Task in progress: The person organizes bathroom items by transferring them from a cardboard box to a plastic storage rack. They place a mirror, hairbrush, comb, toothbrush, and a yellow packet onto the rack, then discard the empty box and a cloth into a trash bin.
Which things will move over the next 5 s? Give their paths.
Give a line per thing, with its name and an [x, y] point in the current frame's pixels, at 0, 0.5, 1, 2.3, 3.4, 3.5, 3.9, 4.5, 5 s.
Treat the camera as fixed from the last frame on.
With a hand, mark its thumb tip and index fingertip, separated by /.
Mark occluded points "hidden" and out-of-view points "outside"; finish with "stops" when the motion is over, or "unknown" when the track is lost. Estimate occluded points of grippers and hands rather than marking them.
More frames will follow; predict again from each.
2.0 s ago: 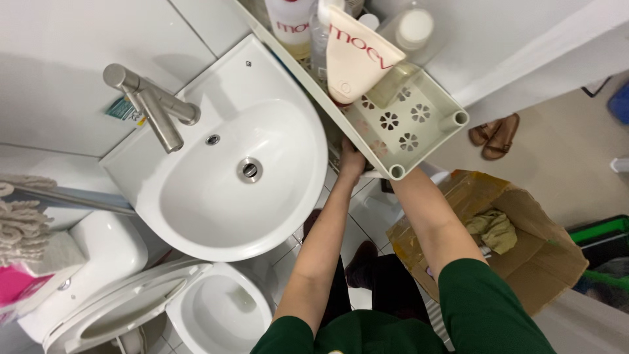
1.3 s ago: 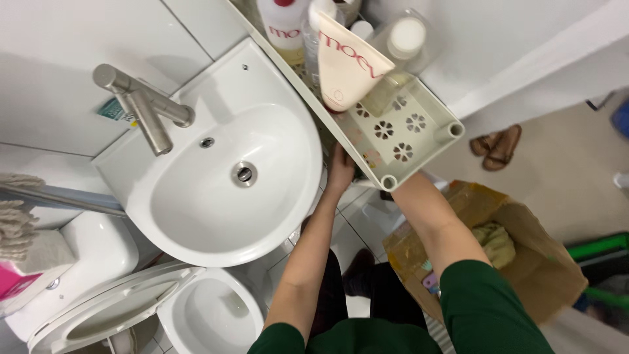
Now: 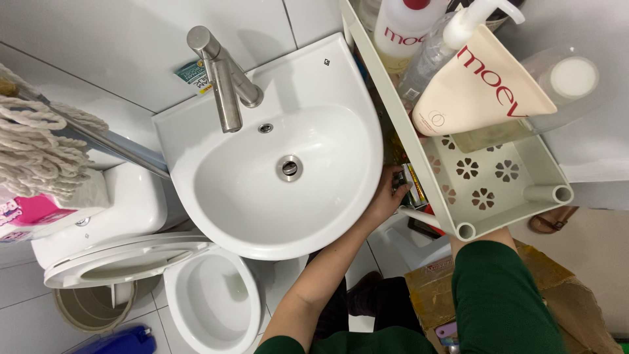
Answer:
purple hairbrush: [447, 331] [447, 331] [447, 331] [476, 313] [482, 310] [474, 309] [455, 299] [501, 273] [410, 216]
mint green comb: [452, 304] [452, 304] [452, 304] [452, 304] [466, 285] [465, 278] [465, 279] outside [571, 159]
stack of sachets: [413, 185] [411, 185] [403, 198] [433, 186] stops
left hand: [409, 184]/[399, 168] [405, 181]/[394, 165] [390, 192]/[388, 182] [444, 334]/[453, 329] [478, 317]/[481, 304] [469, 315]/[474, 303] [458, 304]/[456, 293] [512, 313]/[500, 281] [413, 243]/[407, 235]
right hand: [437, 181]/[432, 170] [438, 182]/[432, 170] [453, 217]/[450, 201] [455, 324]/[458, 313] [467, 301]/[468, 302] [452, 290]/[464, 295] [459, 297]/[469, 297] outside outside

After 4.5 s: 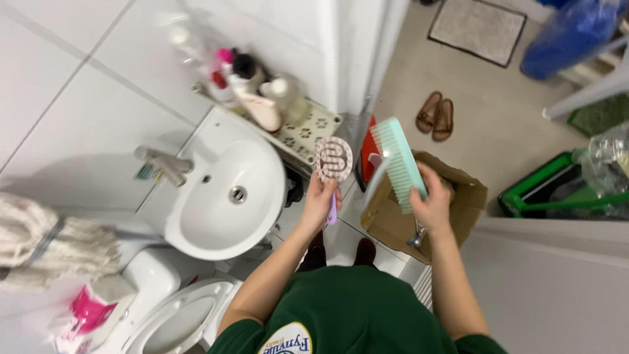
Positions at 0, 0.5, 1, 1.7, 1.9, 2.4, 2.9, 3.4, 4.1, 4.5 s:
purple hairbrush: [333, 169] [282, 173] [297, 157] [304, 140] [309, 138] [330, 130] [330, 123] [310, 119] [317, 120] [317, 120]
mint green comb: [399, 165] [317, 110] stops
clear bottle with white cap: [288, 100] [288, 100] [288, 100] [282, 100] [290, 92] [289, 98] [291, 126] stops
cream moev tube: [261, 110] [261, 110] [261, 110] [254, 104] [252, 102] [246, 97] [248, 104] [262, 106] stops
left hand: [334, 179]/[332, 172] [283, 179]/[288, 179] [297, 171]/[298, 157] [278, 117]/[273, 91] [287, 111]/[280, 71] [289, 108]/[278, 72] [287, 139]/[277, 103] [310, 143]/[284, 111] [394, 226]/[402, 211] [402, 213]/[409, 205]
right hand: [413, 186]/[418, 165] [333, 124]/[325, 111] [320, 139]/[327, 123] [320, 156]/[314, 143] [331, 147]/[328, 140] [368, 142]/[365, 140] [371, 132]/[367, 131] [333, 145]/[322, 119] [416, 242]/[419, 238] [411, 233]/[411, 229]

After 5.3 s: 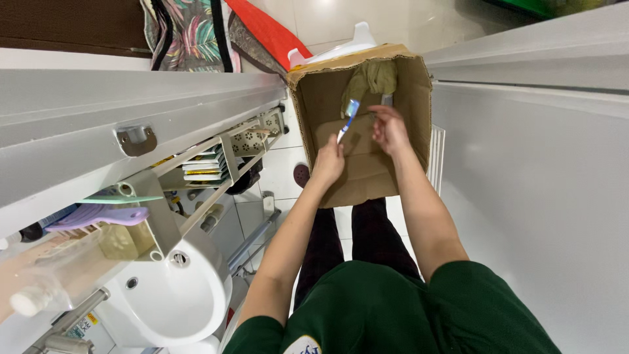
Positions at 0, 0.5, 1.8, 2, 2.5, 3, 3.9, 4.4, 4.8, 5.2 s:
blue and white toothbrush: [346, 124] [345, 139] [195, 280] [186, 279] [103, 341] [44, 256] [108, 232] stops
small white toothpaste tube: [386, 100] [370, 107] [123, 264] stops
metal spoon: [383, 129] [383, 129] [383, 129] [383, 129] [383, 129] [383, 129] [383, 129] [383, 129] [371, 132] [367, 129]
left hand: [341, 144]/[338, 140] [340, 160]/[350, 156] [211, 290]/[208, 284] [201, 290]/[198, 283] [157, 316]/[115, 314] [180, 298]/[159, 294] [231, 275]/[223, 268] [328, 221]/[330, 212] [337, 196]/[337, 187] [323, 199]/[324, 193]
right hand: [376, 116]/[370, 113] [366, 113]/[386, 102] [133, 259]/[113, 263] [126, 286]/[86, 278] [100, 352]/[74, 347] [84, 265]/[61, 262] [216, 171]/[194, 168] [421, 151]/[417, 145] [385, 145]/[381, 144] [371, 140]/[374, 139]

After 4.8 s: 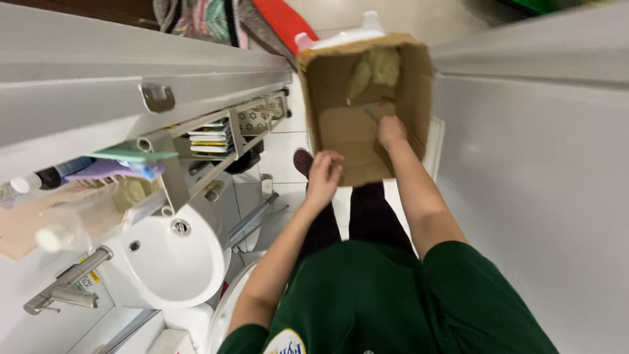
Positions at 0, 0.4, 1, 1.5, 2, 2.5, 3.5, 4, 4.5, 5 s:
metal spoon: [374, 116] [367, 113] [260, 151] [91, 162] hidden hidden hidden hidden hidden hidden
yellow cloth: [375, 69] [375, 69] [375, 69] [375, 69] [375, 69] [375, 69] [375, 69] [367, 90] [362, 158] [352, 173]
left hand: [339, 167]/[340, 158] [326, 169]/[327, 163] [282, 208]/[283, 200] [224, 257]/[221, 250] [143, 290]/[135, 292] [119, 283]/[112, 288] [326, 178]/[328, 167] [322, 162]/[322, 153] [325, 142]/[330, 129] [329, 174]/[330, 152]
right hand: [387, 127]/[383, 127] [374, 123]/[376, 122] [273, 168]/[263, 155] [79, 162]/[85, 157] [146, 327]/[141, 334] [181, 301]/[180, 300] [377, 108]/[384, 85] [377, 83]/[384, 86] [387, 157]/[395, 149] [369, 155]/[362, 148]

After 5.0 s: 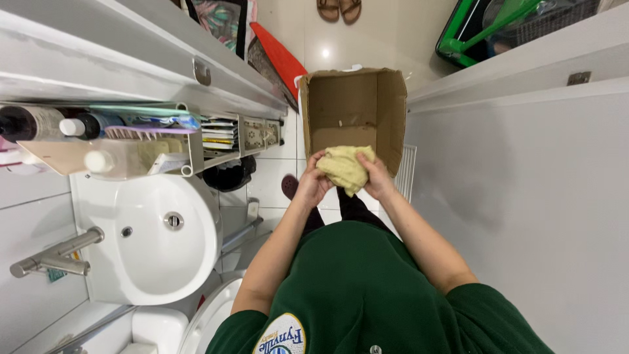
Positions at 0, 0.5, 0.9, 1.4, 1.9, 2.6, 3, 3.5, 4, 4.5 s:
yellow cloth: [345, 167] [418, 137] [408, 137] [339, 152] stops
small clear plastic cap: hidden [358, 118] [358, 118] [358, 118] [359, 120] [260, 163] [92, 180] hidden hidden hidden
left hand: [326, 167]/[327, 150] [316, 164]/[296, 150] [312, 164]/[307, 160] [331, 163]/[321, 144] [330, 167]/[331, 155] [277, 170]/[269, 161] [168, 215]/[140, 211] [115, 209]/[87, 204] [254, 197]/[251, 184] [304, 158]/[301, 145]
right hand: [360, 153]/[353, 150] [429, 139]/[440, 138] [415, 144]/[421, 144] [349, 168]/[350, 155] [361, 135]/[359, 123] [281, 170]/[275, 142] [135, 164]/[110, 136] [66, 127]/[63, 125] [260, 96]/[257, 87] [347, 130]/[344, 117]

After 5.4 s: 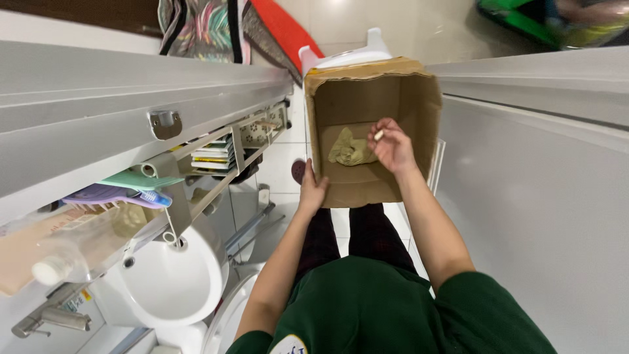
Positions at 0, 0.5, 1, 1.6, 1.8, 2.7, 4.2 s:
yellow cloth: [351, 148] [362, 96] [343, 58] [322, 33] [323, 28] outside outside
open cardboard box: [371, 133] [340, 59] [307, 22] outside outside outside outside
white plastic stool: [346, 56] [346, 56] [357, 103] [358, 106] [366, 100] outside outside
left hand: [326, 177]/[308, 158] [298, 135]/[300, 126] [280, 102]/[282, 90] [268, 86]/[271, 79] [267, 82]/[267, 76] outside outside
right hand: [386, 131]/[384, 127] [476, 152]/[474, 154] [346, 127]/[353, 112] [361, 118]/[361, 102] [368, 114]/[375, 89] outside outside

